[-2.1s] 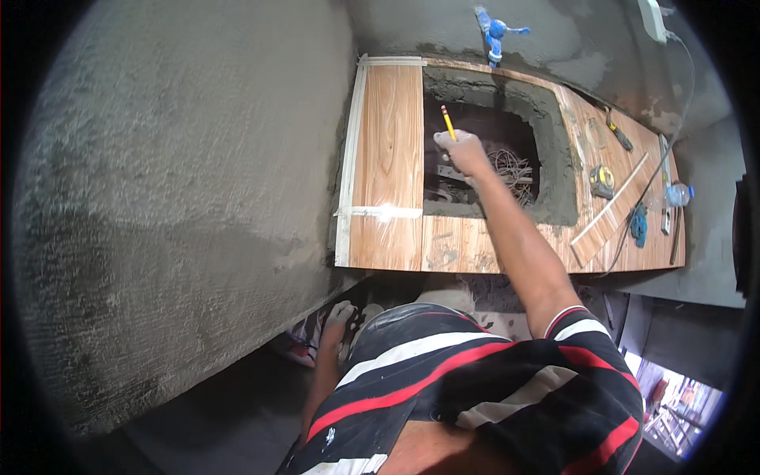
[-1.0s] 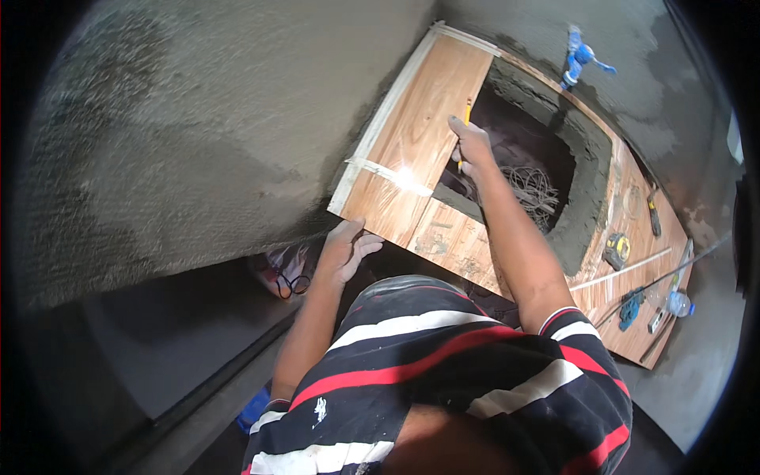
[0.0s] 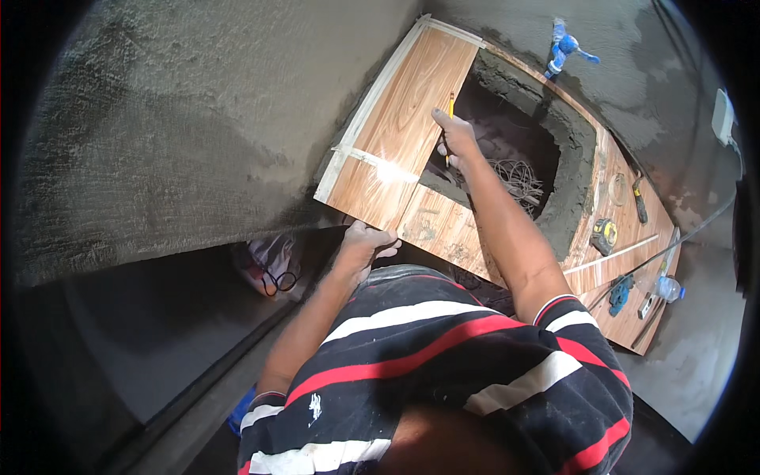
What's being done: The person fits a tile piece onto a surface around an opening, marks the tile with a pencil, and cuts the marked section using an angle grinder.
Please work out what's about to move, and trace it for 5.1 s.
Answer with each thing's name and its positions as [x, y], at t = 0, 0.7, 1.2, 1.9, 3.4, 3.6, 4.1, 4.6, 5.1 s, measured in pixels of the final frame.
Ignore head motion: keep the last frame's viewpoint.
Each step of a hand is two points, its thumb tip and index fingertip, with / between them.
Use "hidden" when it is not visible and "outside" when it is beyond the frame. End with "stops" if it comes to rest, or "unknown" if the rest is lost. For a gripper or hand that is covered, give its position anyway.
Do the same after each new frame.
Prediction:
wood-grain tile with masking tape: [400, 123] [397, 122] [399, 121] [411, 118] [417, 214] [414, 218] [443, 238] [435, 244] [435, 290]
yellow pencil: [450, 119] [451, 108] [458, 109] [470, 107] [489, 261] [492, 267] [502, 320] [516, 353] [472, 420]
left hand: [393, 232]/[387, 218] [354, 205]/[353, 200] [356, 209]/[354, 200] [385, 230]/[380, 212] [156, 190]/[48, 208] [144, 181]/[44, 208] [124, 174]/[46, 198] [144, 127]/[106, 126] [174, 110]/[146, 102]
right hand: [434, 110]/[433, 120] [426, 100]/[419, 100] [429, 102]/[423, 101] [446, 100]/[431, 98] [471, 235]/[470, 214] [473, 240]/[475, 218] [485, 283]/[490, 254] [474, 313]/[488, 308] [475, 362]/[502, 343]

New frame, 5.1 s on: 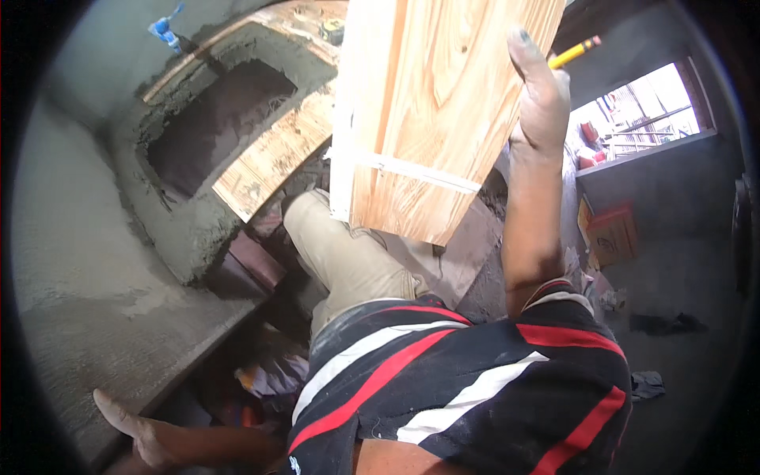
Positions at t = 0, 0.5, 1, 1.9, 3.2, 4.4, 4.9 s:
wood-grain tile with masking tape: [433, 83] [461, 94] [459, 113] [451, 124] [504, 201] [417, 246] [413, 244]
yellow pencil: [569, 55] [575, 80] [557, 97] [567, 48] [536, 207] [446, 229] [448, 229]
left hand: [108, 400]/[93, 436] [114, 384]/[96, 411] [138, 357]/[117, 372] [200, 353]/[179, 353] [409, 248]/[393, 238] [398, 250]/[398, 256] [398, 246]/[396, 251]
right hand: [516, 41]/[498, 28] [530, 63]/[509, 49] [519, 79]/[509, 70] [531, 45]/[514, 35] [523, 200]/[515, 197] [434, 233]/[442, 238] [437, 236]/[449, 229]

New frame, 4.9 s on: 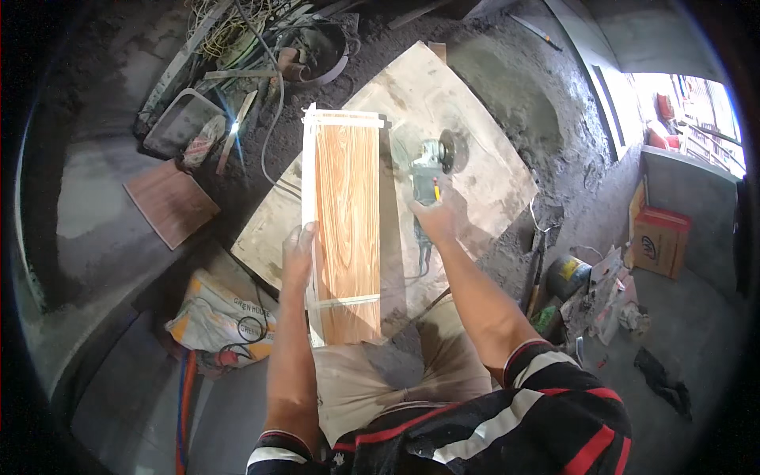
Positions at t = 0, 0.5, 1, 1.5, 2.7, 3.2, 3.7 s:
wood-grain tile with masking tape: [342, 223] [377, 198] [399, 189] [399, 187] stops
yellow pencil: [437, 192] [464, 307] [468, 324] [477, 308] [408, 309] outside hidden
corded angle grinder: [425, 186] [458, 289] [463, 301] [470, 287] [386, 312] [274, 360] [270, 360]
left hand: [314, 223]/[320, 224] [346, 190]/[351, 191] [372, 182]/[377, 185] [376, 188]/[370, 192] [394, 302]/[398, 286] [283, 341]/[289, 316] [281, 343]/[290, 324]
right hand: [412, 203]/[440, 192] [434, 309]/[445, 294] [437, 329]/[450, 313] [446, 313]/[458, 294] [386, 325]/[399, 295] [341, 10]/[358, 23] [459, 184]/[451, 183]

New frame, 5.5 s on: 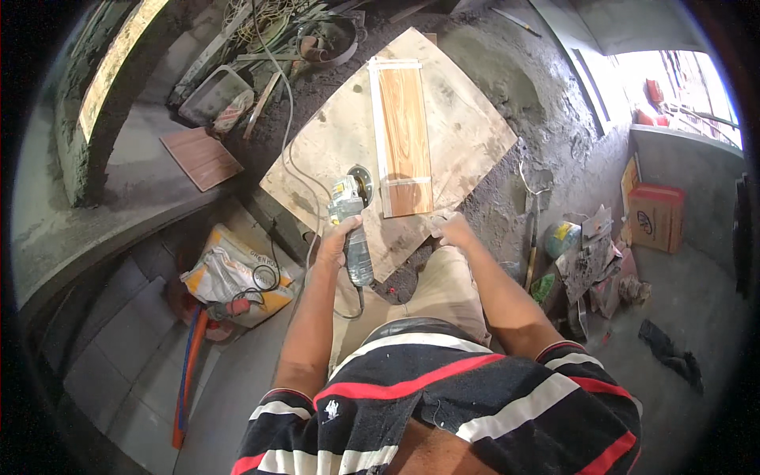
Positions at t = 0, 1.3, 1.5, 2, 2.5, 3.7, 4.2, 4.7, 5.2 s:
corded angle grinder: [351, 226] [351, 234] [354, 232] [370, 209] [380, 203] [388, 192] [427, 185] [444, 189] [446, 185]
left hand: [359, 218]/[356, 215] [356, 227]/[354, 222] [360, 227]/[358, 220] [377, 202]/[375, 199] [385, 197]/[382, 188] [366, 196]/[379, 193] [383, 193]/[373, 189] [399, 190]/[392, 188] [404, 191]/[398, 196]
right hand: [431, 221]/[431, 221] [423, 239]/[422, 238] [420, 237]/[420, 238] [388, 235]/[393, 215] [378, 238]/[387, 216] [378, 223]/[383, 207] [414, 210]/[418, 199] [431, 213]/[436, 201] [434, 209]/[439, 197]

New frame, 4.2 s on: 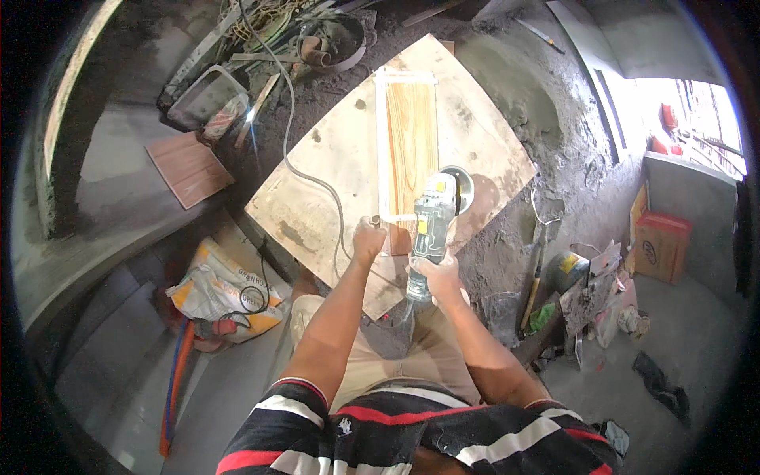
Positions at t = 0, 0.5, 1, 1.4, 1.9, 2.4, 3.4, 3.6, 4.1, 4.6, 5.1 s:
corded angle grinder: [432, 232] [451, 233] [454, 230] [454, 232] [437, 237] [411, 228] [370, 164] [365, 137] [368, 115] stops
left hand: [380, 225]/[370, 219] [400, 221]/[392, 218] [405, 223]/[398, 226] [405, 219]/[399, 226] [421, 230]/[434, 230] [391, 219]/[405, 209] [348, 156]/[374, 153] [346, 130]/[370, 129] [387, 134]/[378, 121] [386, 128]/[380, 118] [385, 127]/[381, 121]
right hand: [414, 261]/[420, 247] [434, 262]/[440, 247] [438, 259]/[444, 243] [438, 262]/[444, 246] [422, 274]/[430, 253] [408, 279]/[405, 253] [366, 205]/[384, 177] [361, 173]/[380, 148] [362, 147]/[379, 136] [367, 145]/[381, 134] [369, 144]/[381, 133]

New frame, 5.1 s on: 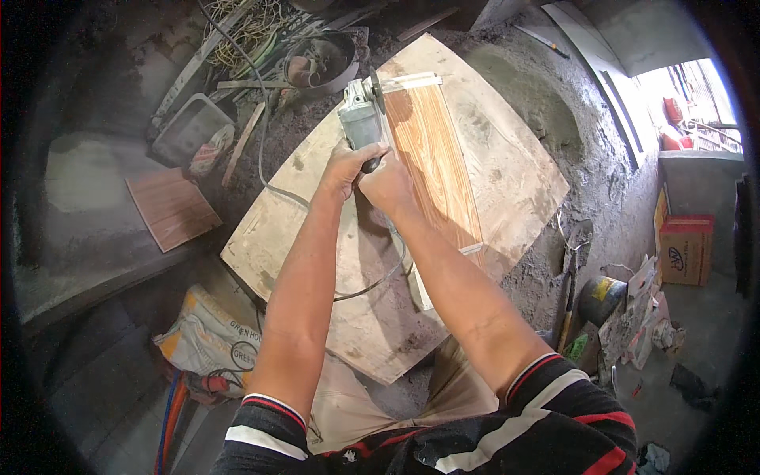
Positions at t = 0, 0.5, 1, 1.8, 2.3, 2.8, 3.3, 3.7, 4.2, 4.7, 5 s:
wood-grain tile with masking tape: [430, 182] [430, 182] [430, 182] [415, 182] [404, 186] [411, 184] [403, 184] [394, 173] [417, 185] [447, 152] [463, 136]
corded angle grinder: [362, 128] [361, 130] [415, 155] [534, 217] [539, 216] [537, 216] [485, 181] [434, 174] [540, 223] [539, 226] [537, 210]
left hand: [384, 145]/[379, 139] [383, 147]/[375, 138] [351, 174]/[340, 152] [407, 194]/[458, 183] [388, 202]/[444, 183] [384, 209]/[447, 184] [386, 182]/[378, 175] [370, 232]/[388, 208] [404, 247]/[440, 215] [461, 212]/[478, 166] [491, 188]/[493, 140]
right hand: [366, 170]/[381, 156] [362, 170]/[380, 157] [393, 203]/[415, 180] [497, 253]/[516, 236] [504, 249]/[521, 236] [500, 252]/[517, 239] [461, 227]/[477, 208] [413, 227]/[431, 201] [506, 259]/[525, 242] [508, 261]/[523, 247] [508, 243]/[526, 231]

